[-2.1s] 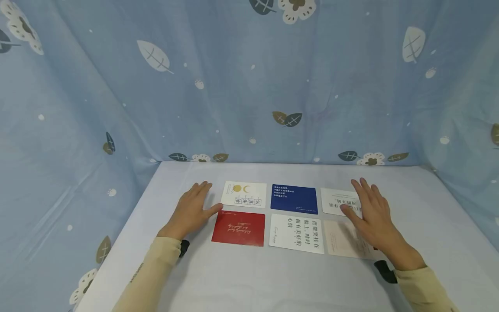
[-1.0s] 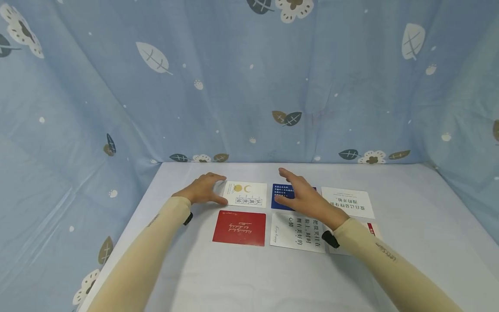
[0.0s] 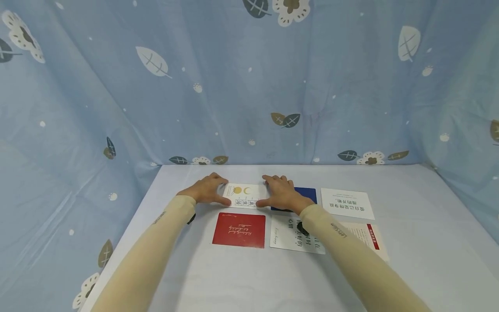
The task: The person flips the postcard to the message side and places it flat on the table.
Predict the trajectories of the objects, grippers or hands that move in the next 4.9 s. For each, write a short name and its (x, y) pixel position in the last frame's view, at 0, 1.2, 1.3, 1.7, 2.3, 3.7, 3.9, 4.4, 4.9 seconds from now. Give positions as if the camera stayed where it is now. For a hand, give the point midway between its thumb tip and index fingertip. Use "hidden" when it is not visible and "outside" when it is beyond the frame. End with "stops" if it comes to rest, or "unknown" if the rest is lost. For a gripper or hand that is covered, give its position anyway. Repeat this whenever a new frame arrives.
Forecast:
white postcard with yellow sun and moon: (245, 196) (244, 194) (244, 194) (245, 192) (245, 192) (244, 192) (244, 191) (244, 186) (245, 191)
left hand: (227, 194) (227, 191) (227, 190) (227, 187) (224, 187) (223, 192) (222, 192) (221, 189) (217, 188)
right hand: (257, 191) (256, 193) (257, 192) (260, 190) (264, 193) (264, 193) (264, 191) (264, 187) (267, 183)

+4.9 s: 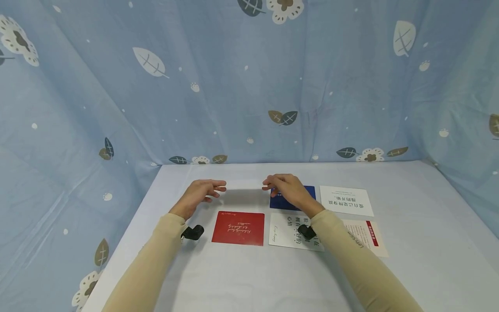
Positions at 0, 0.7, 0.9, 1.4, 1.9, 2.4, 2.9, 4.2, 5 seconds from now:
left hand: (216, 187) (224, 188) (225, 189) (226, 190) (227, 192) (228, 193) (228, 195) (228, 197) (230, 198)
right hand: (265, 181) (263, 190) (263, 190) (261, 189) (261, 193) (262, 195) (262, 195) (261, 197) (260, 200)

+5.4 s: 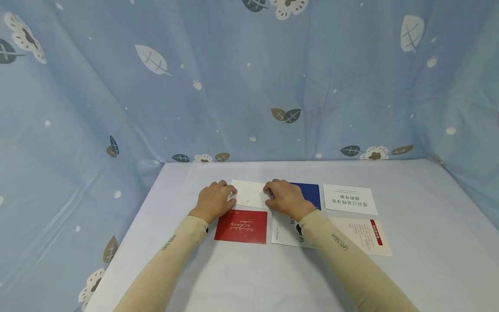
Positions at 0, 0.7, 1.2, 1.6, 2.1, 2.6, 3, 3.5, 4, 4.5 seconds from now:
left hand: (231, 197) (231, 199) (220, 195) (220, 207) (222, 219) stops
right hand: (264, 199) (265, 197) (268, 192) (268, 191) (269, 198) (264, 210) (258, 222) stops

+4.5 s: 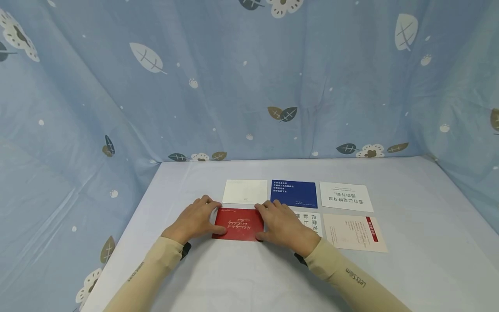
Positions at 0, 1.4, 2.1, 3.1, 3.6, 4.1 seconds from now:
red postcard with white back: (239, 224) (238, 223) (237, 222) (235, 212) stops
left hand: (220, 221) (218, 221) (212, 220) (211, 211) (214, 209) (218, 212)
right hand: (254, 223) (255, 218) (256, 219) (256, 218) (259, 209) (257, 212)

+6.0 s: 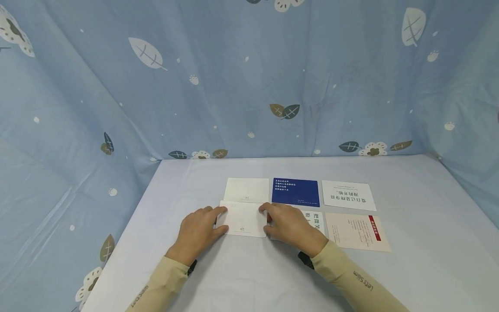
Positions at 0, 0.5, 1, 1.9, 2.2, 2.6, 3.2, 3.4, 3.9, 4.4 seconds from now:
red postcard with white back: (243, 219) (243, 220) (243, 221) (228, 217) stops
white postcard with large black characters: (313, 220) (313, 220) (313, 220) (313, 220) (313, 220) (313, 220) (313, 220) (313, 220) (313, 220) (299, 227)
left hand: (223, 223) (223, 226) (222, 226) (227, 209) (236, 209) (247, 210) (259, 209) (263, 210) (273, 216) (278, 220)
right hand: (262, 222) (263, 226) (261, 225) (268, 204) (279, 203) (299, 203) (318, 207) (319, 213) (319, 222) (321, 223)

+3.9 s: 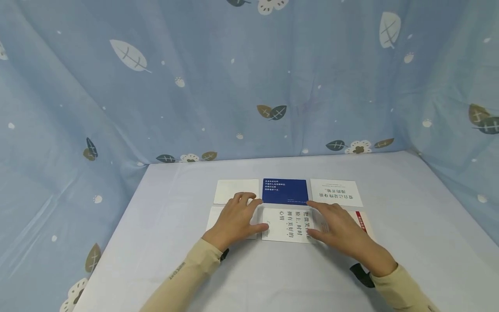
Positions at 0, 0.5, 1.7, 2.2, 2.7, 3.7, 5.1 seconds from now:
white postcard with large black characters: (288, 225) (290, 225) (289, 222) (291, 221) (291, 223) (291, 216) (299, 207)
right hand: (308, 220) (310, 221) (305, 222) (310, 218) (313, 228) (313, 223) (316, 210)

